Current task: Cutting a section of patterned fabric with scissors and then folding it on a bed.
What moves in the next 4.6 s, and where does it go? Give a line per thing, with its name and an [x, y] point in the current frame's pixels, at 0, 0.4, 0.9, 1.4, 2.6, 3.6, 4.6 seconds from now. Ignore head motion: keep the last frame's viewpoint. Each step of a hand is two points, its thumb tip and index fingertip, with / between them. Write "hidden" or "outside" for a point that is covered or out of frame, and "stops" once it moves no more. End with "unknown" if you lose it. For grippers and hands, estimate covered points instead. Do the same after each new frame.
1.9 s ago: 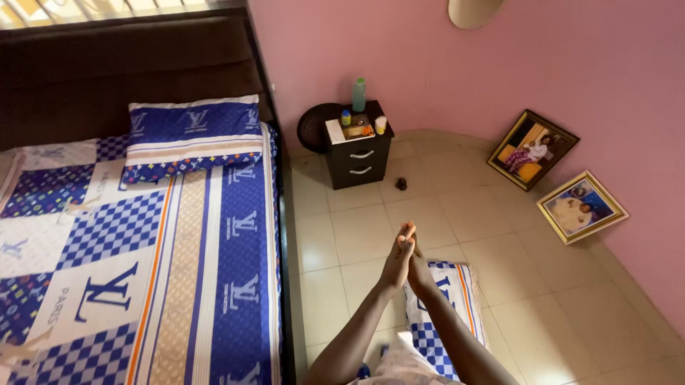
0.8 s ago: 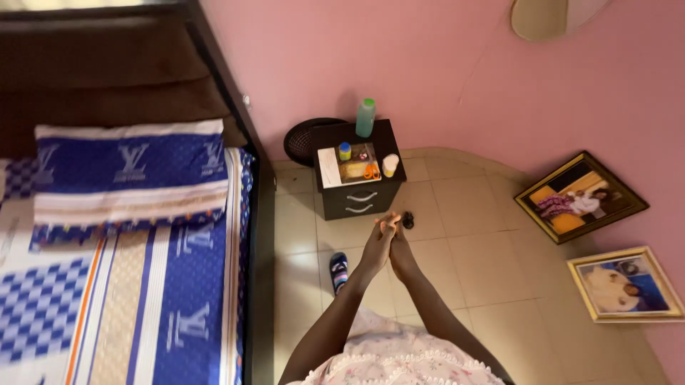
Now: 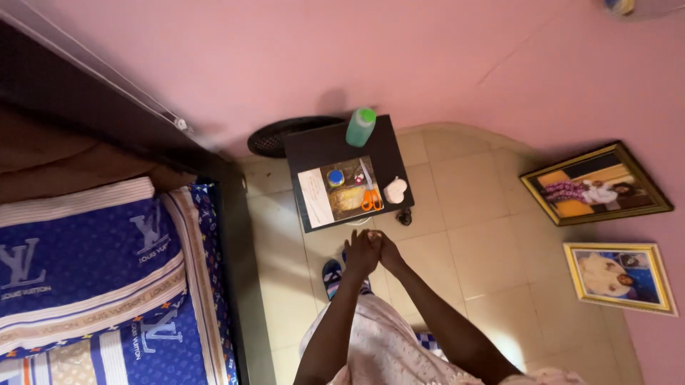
orange-handled scissors: [369, 189] [369, 189] [384, 204] [362, 210] [292, 232] outside outside
left hand: [380, 238]/[370, 231] [380, 228]/[374, 219] [377, 240]/[372, 235] [365, 244]/[362, 242] [277, 218]/[293, 206] outside/[105, 381] outside
right hand: [374, 233]/[366, 230] [384, 214]/[390, 211] [391, 231]/[397, 228] [364, 247]/[370, 239] [313, 225]/[315, 216] [179, 344]/[158, 347] outside

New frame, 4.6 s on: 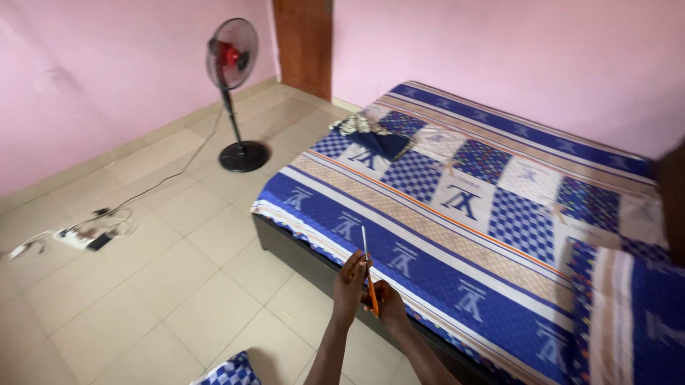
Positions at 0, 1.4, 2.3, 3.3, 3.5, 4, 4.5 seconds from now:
orange-handled scissors: [368, 276] [252, 136] [235, 58] [298, 40] [307, 37] [328, 39] [345, 47]
left hand: [361, 263]/[359, 251] [253, 134]/[247, 136] [236, 57]/[236, 60] [295, 36]/[297, 41] [304, 35]/[304, 41] [326, 36]/[326, 41] [344, 47]/[350, 54]
right hand: [367, 292]/[369, 292] [264, 143]/[251, 149] [231, 67]/[232, 72] [292, 48]/[294, 50] [300, 43]/[302, 46] [322, 40]/[323, 44] [340, 45]/[342, 51]

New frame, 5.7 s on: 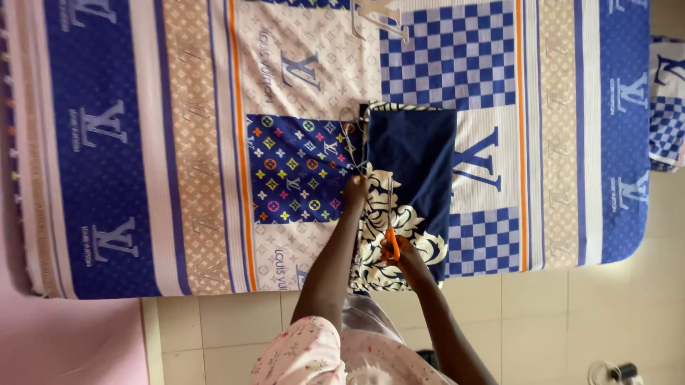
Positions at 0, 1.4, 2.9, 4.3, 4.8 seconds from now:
orange-handled scissors: [391, 229] [372, 232] [363, 240] [484, 211] [476, 214]
navy and cream patterned fabric: [405, 197] [400, 166] [406, 174] [406, 161] [405, 160]
left hand: [366, 172]/[368, 175] [364, 188]/[364, 183] [358, 245]/[356, 241] [389, 101]/[375, 105] [364, 93]/[348, 92]
right hand: [385, 239]/[381, 240] [370, 246]/[365, 247] [363, 245]/[370, 240] [464, 229]/[466, 217] [459, 234]/[462, 220]

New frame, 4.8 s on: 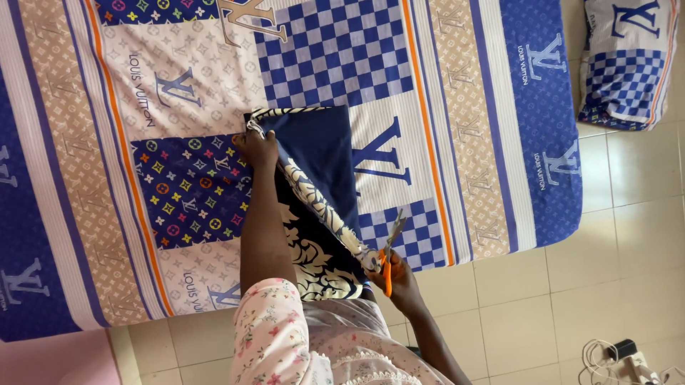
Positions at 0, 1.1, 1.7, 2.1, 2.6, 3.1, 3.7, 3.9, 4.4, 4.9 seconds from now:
orange-handled scissors: [390, 249] [436, 261] [419, 211] [455, 190] [436, 182] [454, 187] stops
navy and cream patterned fabric: [310, 203] [307, 195] [305, 189] [323, 193] [313, 200] [346, 181] [336, 201] [335, 199] [329, 198] [321, 197]
left hand: [273, 131]/[257, 130] [400, 125]/[392, 124] [358, 210]/[358, 205] [337, 231]/[338, 225] [348, 238]/[349, 232] [341, 248]/[314, 240] [363, 288]/[370, 278] [355, 292]/[354, 277] [341, 297]/[343, 286] [253, 266]/[226, 265]
right hand: [370, 276]/[375, 258] [414, 268]/[422, 264] [402, 224]/[414, 226] [450, 198]/[461, 206] [436, 199]/[443, 197] [339, 259]/[341, 255] [381, 250]/[381, 251] [401, 251]/[396, 245] [413, 248]/[416, 251] [359, 253]/[382, 249]

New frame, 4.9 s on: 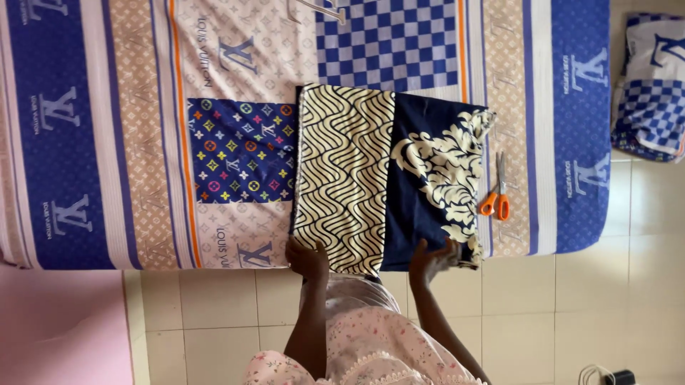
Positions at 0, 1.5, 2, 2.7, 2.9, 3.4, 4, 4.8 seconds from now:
navy and cream patterned fabric: [387, 182] [385, 193] [360, 187] [259, 178] [233, 177] [215, 179] [209, 157] [262, 136]
left hand: [317, 239]/[293, 233] [326, 264]/[324, 259] [287, 261]/[289, 247] [89, 249]/[89, 247] [101, 253]/[81, 250] [297, 246]/[299, 238] [361, 245]/[364, 236] [416, 224]/[426, 212]
right hand: [423, 239]/[449, 237] [344, 99]/[341, 95] [324, 55]/[322, 51] [97, 72]/[80, 53] [139, 130]/[119, 102] [321, 205]/[322, 198] [406, 225]/[405, 221] [422, 231]/[426, 225]

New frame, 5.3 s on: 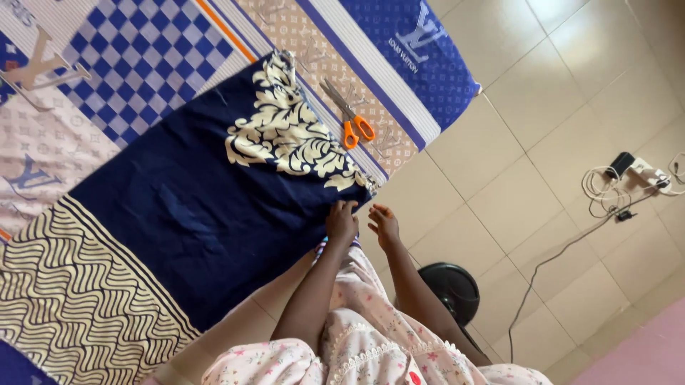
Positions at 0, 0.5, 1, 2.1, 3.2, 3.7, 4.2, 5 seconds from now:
orange-handled scissors: [351, 118] [351, 118] [351, 118] [351, 118] [351, 118] [372, 135] [379, 132] [368, 217]
navy and cream patterned fabric: [166, 235] [167, 236] [174, 231] [173, 235] [159, 267] [167, 265] [171, 256] [174, 259]
left hand: [356, 215]/[356, 201] [357, 219]/[357, 207] [376, 229]/[374, 211] [215, 204]/[216, 198] [337, 185]/[335, 178] [336, 167]/[341, 166] [318, 168]/[325, 159] [309, 166]/[314, 169]
right hand: [373, 208]/[374, 204] [371, 202]/[378, 194] [382, 214]/[386, 208] [364, 183]/[362, 181] [340, 139]/[343, 136] [354, 151]/[354, 154] [374, 153]/[385, 142] [362, 234]/[363, 229]

